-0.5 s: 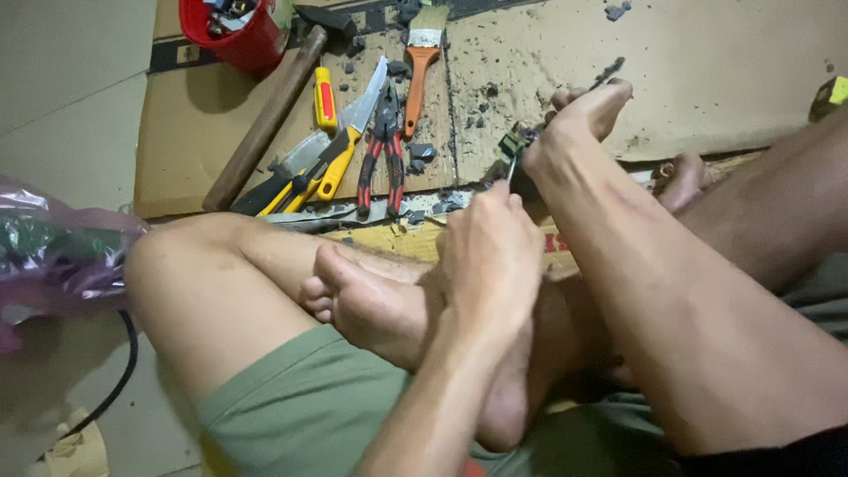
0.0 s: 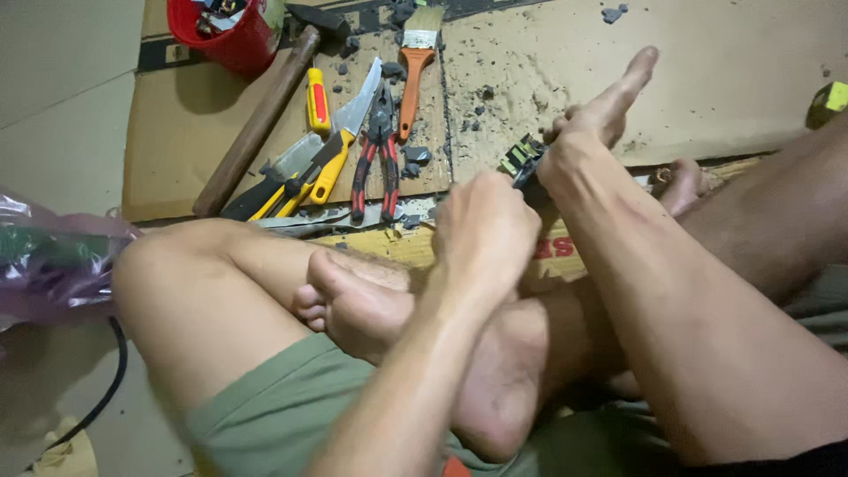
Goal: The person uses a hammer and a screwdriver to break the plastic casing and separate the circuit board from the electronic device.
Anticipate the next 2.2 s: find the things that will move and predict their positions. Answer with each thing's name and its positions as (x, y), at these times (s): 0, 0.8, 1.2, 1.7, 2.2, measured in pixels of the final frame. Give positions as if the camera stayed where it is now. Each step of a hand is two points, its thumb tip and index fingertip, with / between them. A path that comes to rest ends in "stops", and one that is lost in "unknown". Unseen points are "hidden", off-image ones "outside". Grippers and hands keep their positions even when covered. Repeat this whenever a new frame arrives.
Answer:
circuit board with yellow-green transformer: (538, 159) (534, 164) (532, 159) (541, 133) (520, 123)
left hand: (513, 223)/(518, 232) (533, 213)/(528, 203) (531, 212)/(532, 195) (523, 199)/(531, 214) (512, 193)/(506, 203)
right hand: (658, 60)/(590, 97) (648, 90)/(585, 120) (661, 95)/(594, 123) (568, 123)/(578, 142) (516, 190)/(524, 174)

